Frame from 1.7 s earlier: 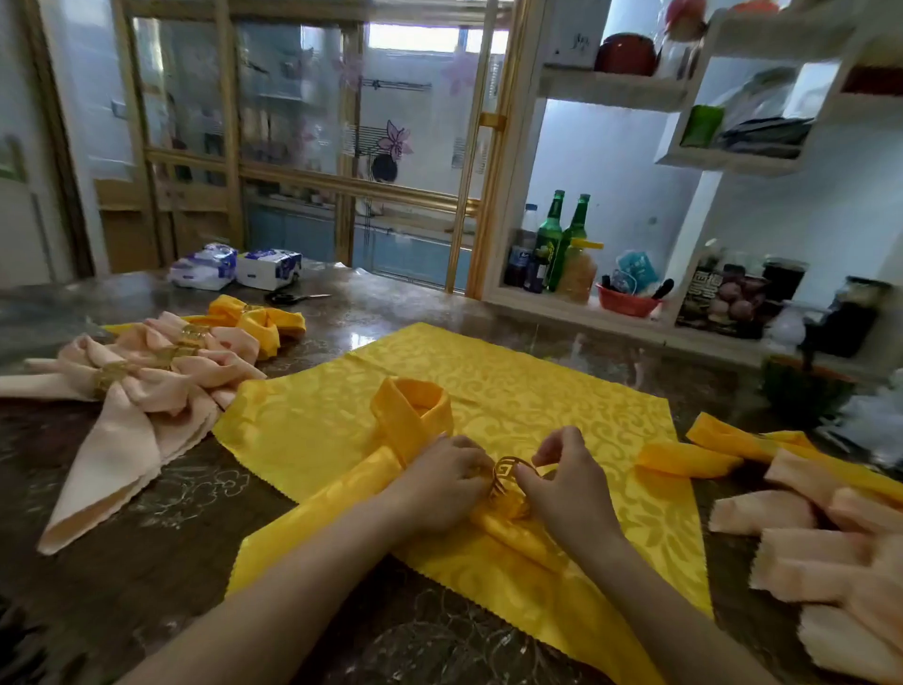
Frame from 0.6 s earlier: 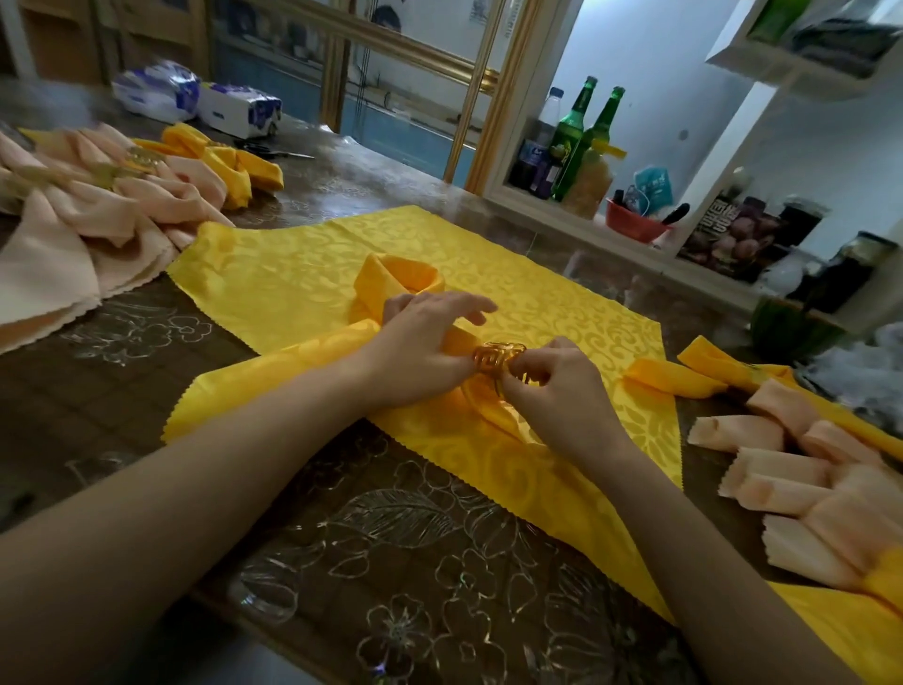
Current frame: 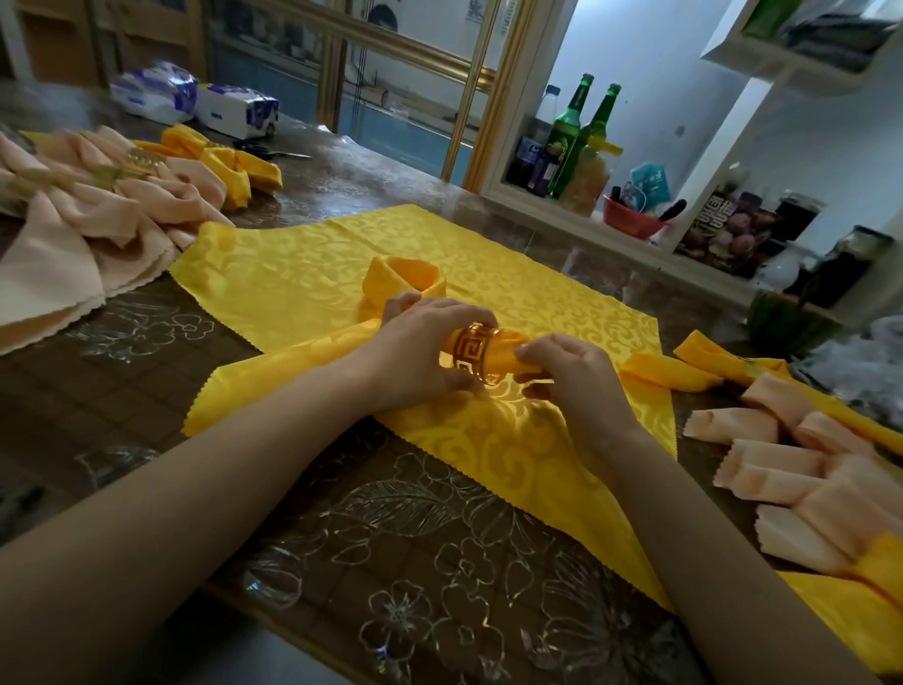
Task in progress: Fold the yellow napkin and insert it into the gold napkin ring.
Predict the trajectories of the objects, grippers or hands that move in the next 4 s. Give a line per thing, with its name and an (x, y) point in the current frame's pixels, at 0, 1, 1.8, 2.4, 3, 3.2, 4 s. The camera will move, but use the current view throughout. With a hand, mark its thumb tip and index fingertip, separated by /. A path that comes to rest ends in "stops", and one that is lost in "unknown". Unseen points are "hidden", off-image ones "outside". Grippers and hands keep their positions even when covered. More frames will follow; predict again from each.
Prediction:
yellow napkin folded into a bow: (451, 347) (428, 317) (425, 324) (436, 306) (456, 318) (460, 305) (480, 274)
gold napkin ring: (476, 350) (441, 312) (438, 310) (462, 294) (469, 300) (472, 288) (476, 263)
left hand: (484, 377)/(502, 315) (440, 327)/(455, 270) (444, 292)/(407, 264) (431, 291)/(446, 270) (473, 324)/(495, 281) (479, 328)/(496, 271) (483, 293)/(492, 220)
right hand: (515, 347)/(511, 360) (469, 319)/(451, 318) (455, 311)/(438, 327) (464, 302)/(449, 285) (477, 306)/(463, 303) (485, 300)/(466, 296) (495, 267)/(494, 277)

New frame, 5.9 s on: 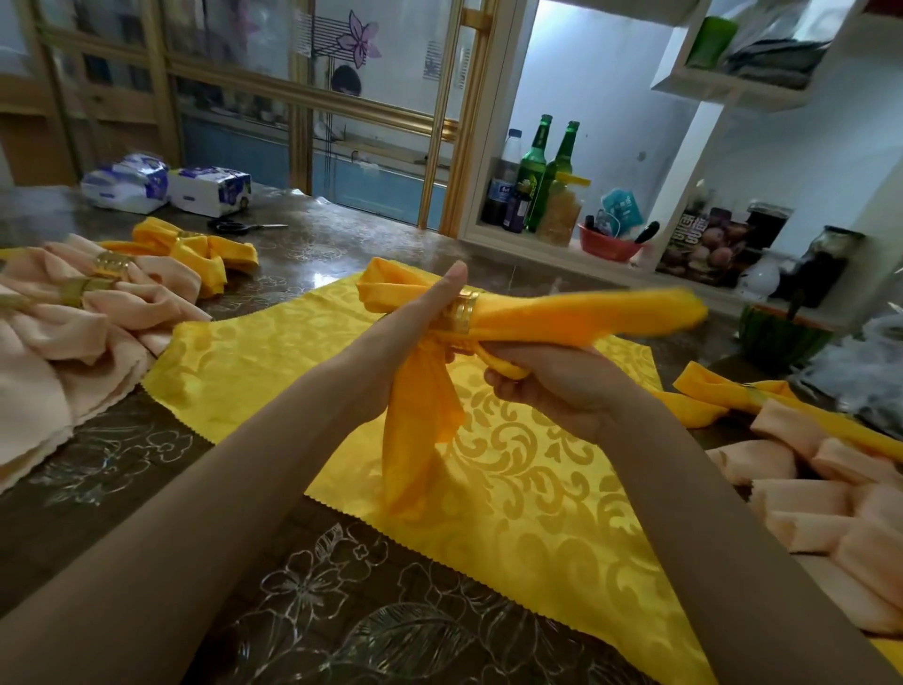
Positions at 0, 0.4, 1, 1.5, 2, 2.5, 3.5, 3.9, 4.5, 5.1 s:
yellow napkin folded into a bow: (449, 325) (453, 314) (458, 299) (435, 306) (441, 303) (427, 301) (452, 304) (462, 306) (449, 257) (459, 261)
gold napkin ring: hidden hidden (473, 293) (458, 298) (443, 276) (441, 276) (460, 280) (472, 290) (445, 252) (444, 263)

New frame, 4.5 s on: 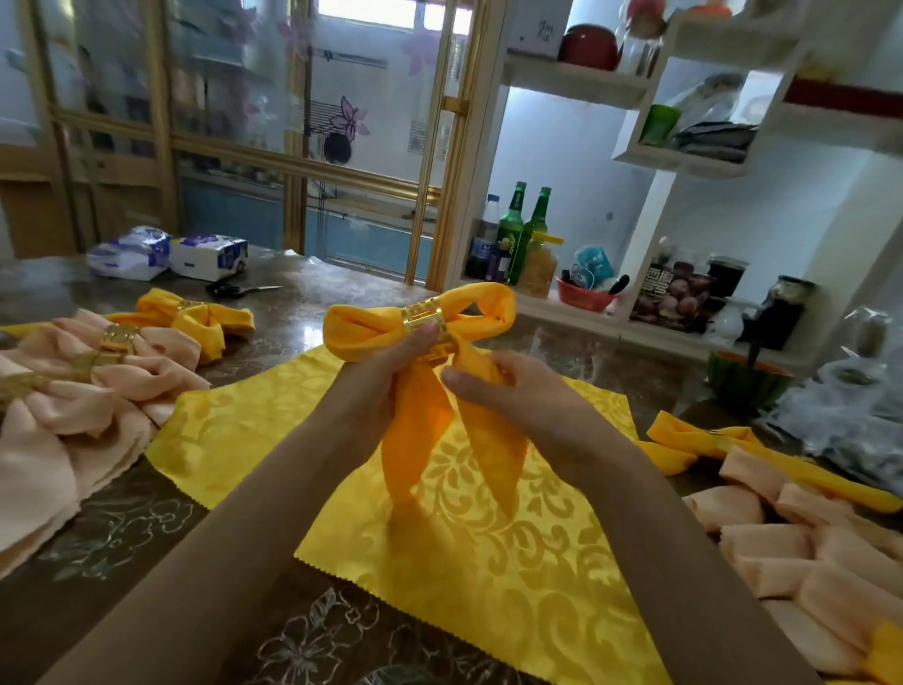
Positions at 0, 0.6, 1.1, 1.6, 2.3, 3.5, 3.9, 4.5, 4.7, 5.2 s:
yellow napkin folded into a bow: (426, 346) (428, 354) outside outside outside outside stops
gold napkin ring: (426, 325) (424, 338) (31, 414) outside outside stops
yellow patterned napkin: (416, 461) (416, 461) (416, 461) (416, 461) (416, 461) (474, 479) (484, 498) (426, 516) (433, 537) (394, 496)
left hand: (439, 319)/(451, 311) (433, 351)/(440, 333) (34, 434)/(77, 382) outside outside (556, 603)/(560, 554) (447, 520)/(445, 528) (328, 398)/(325, 385) (368, 415)/(343, 355) (153, 419)/(167, 379)
right hand: (435, 372)/(442, 376) (478, 352)/(471, 352) (167, 410)/(138, 437) outside/(75, 392) (46, 388)/(93, 410) (686, 612)/(615, 549) (617, 574)/(583, 522) (557, 456)/(564, 436) (479, 503)/(474, 458) (448, 478)/(460, 445)

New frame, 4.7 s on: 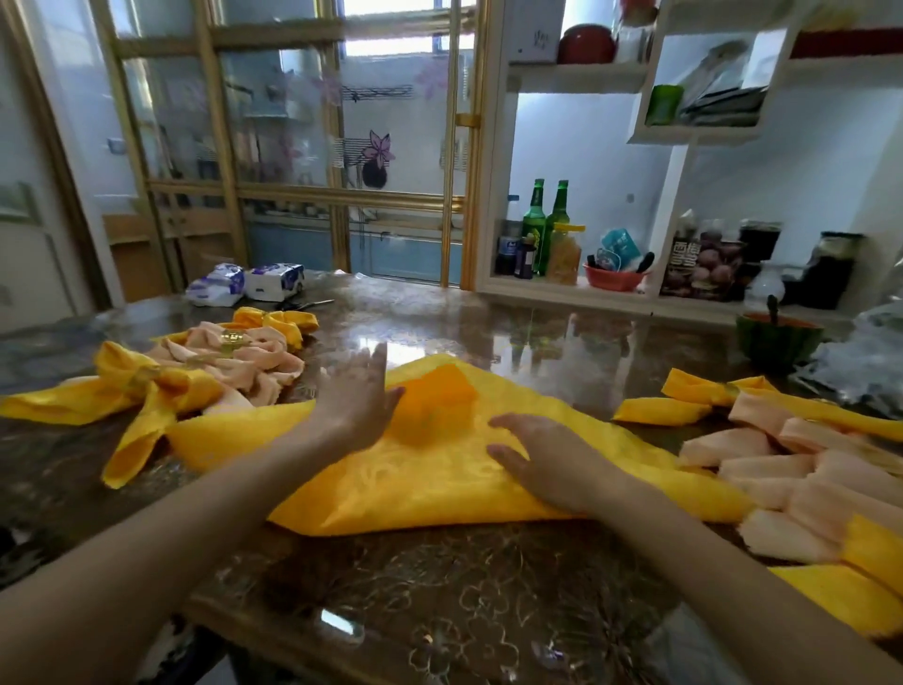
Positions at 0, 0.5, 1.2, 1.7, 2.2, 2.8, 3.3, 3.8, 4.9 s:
yellow patterned napkin: (444, 452) (433, 432) (428, 426) (425, 433) (420, 434) (420, 453) (425, 460) (439, 468) (432, 469)
left hand: (400, 384)/(378, 341) (251, 392)/(256, 366) (276, 336)/(269, 352) (214, 430)/(184, 451) (311, 450)/(316, 404) (283, 521)/(310, 482) (369, 466)/(345, 421) (358, 446)/(336, 414) unknown
right hand: (487, 438)/(485, 410) (469, 432)/(482, 410) (448, 440)/(448, 414) (446, 439)/(448, 414) (429, 429)/(431, 404) (498, 530)/(465, 483) (431, 471)/(436, 434) (526, 431)/(553, 429) (560, 430)/(587, 452)

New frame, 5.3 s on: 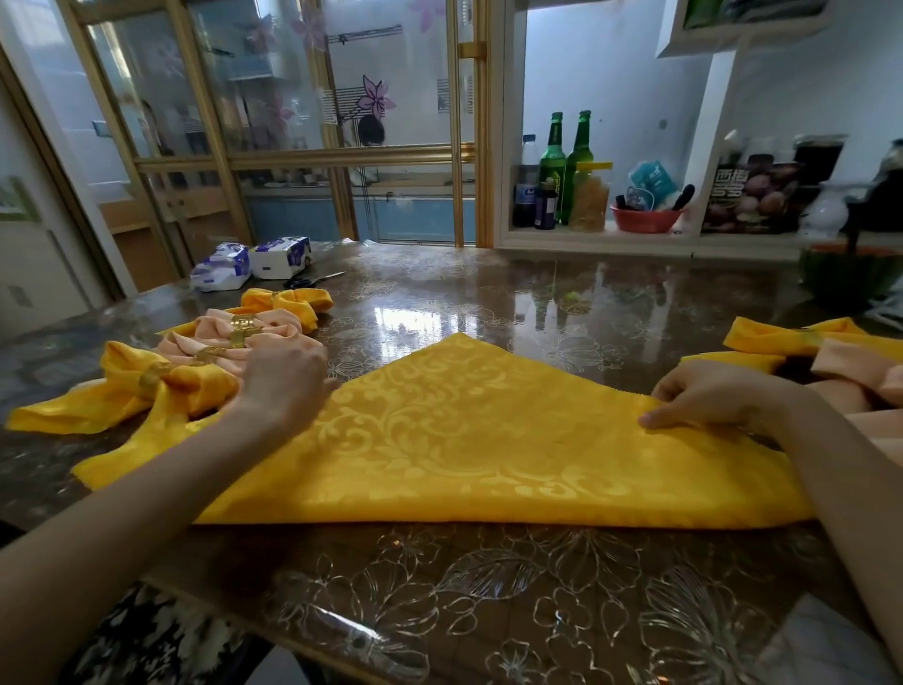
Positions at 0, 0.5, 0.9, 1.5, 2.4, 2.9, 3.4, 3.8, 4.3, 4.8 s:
yellow patterned napkin: (466, 438) (463, 431) (458, 433) (461, 442) (407, 439) (445, 461) (458, 452) (464, 455) (467, 469) (439, 469)
left hand: (348, 381)/(327, 366) (510, 450)/(484, 401) (538, 479)/(509, 408) (556, 534)/(519, 424) (176, 503)/(158, 470) (399, 384)/(375, 360) (427, 343)/(423, 343) (425, 364)/(435, 361) (427, 377)/(423, 351) (427, 354)/(436, 346)
right hand: (636, 421)/(646, 425) (697, 438)/(714, 445) (598, 422)/(586, 407) (653, 511)/(651, 446) (379, 491)/(394, 430) (491, 383)/(520, 354) (500, 374)/(530, 350) (549, 347)/(541, 338) (539, 362)/(526, 357) (456, 384)/(462, 355)

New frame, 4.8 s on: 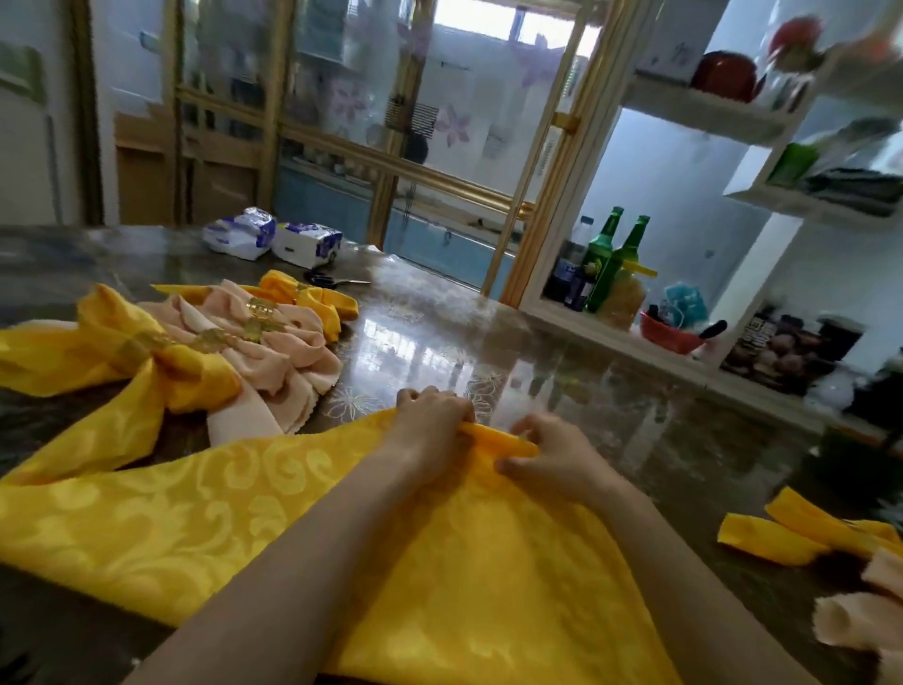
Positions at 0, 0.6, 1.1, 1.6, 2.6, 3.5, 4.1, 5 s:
yellow patterned napkin: (444, 558) (450, 550) (446, 552) (467, 579) (466, 563) (477, 570) (497, 546) (490, 536)
left hand: (468, 417)/(476, 410) (464, 426)/(464, 415) (475, 426)/(477, 421) (487, 449)/(476, 442) (467, 443)/(482, 440) (456, 474)/(469, 457) (465, 466)/(467, 466) (443, 459)/(449, 448)
right hand: (490, 462)/(501, 428) (522, 456)/(513, 452) (513, 457)/(503, 441) (530, 481)/(511, 479) (546, 480)/(541, 475) (535, 495)/(517, 473) (593, 509)/(556, 494) (582, 501)/(569, 486)

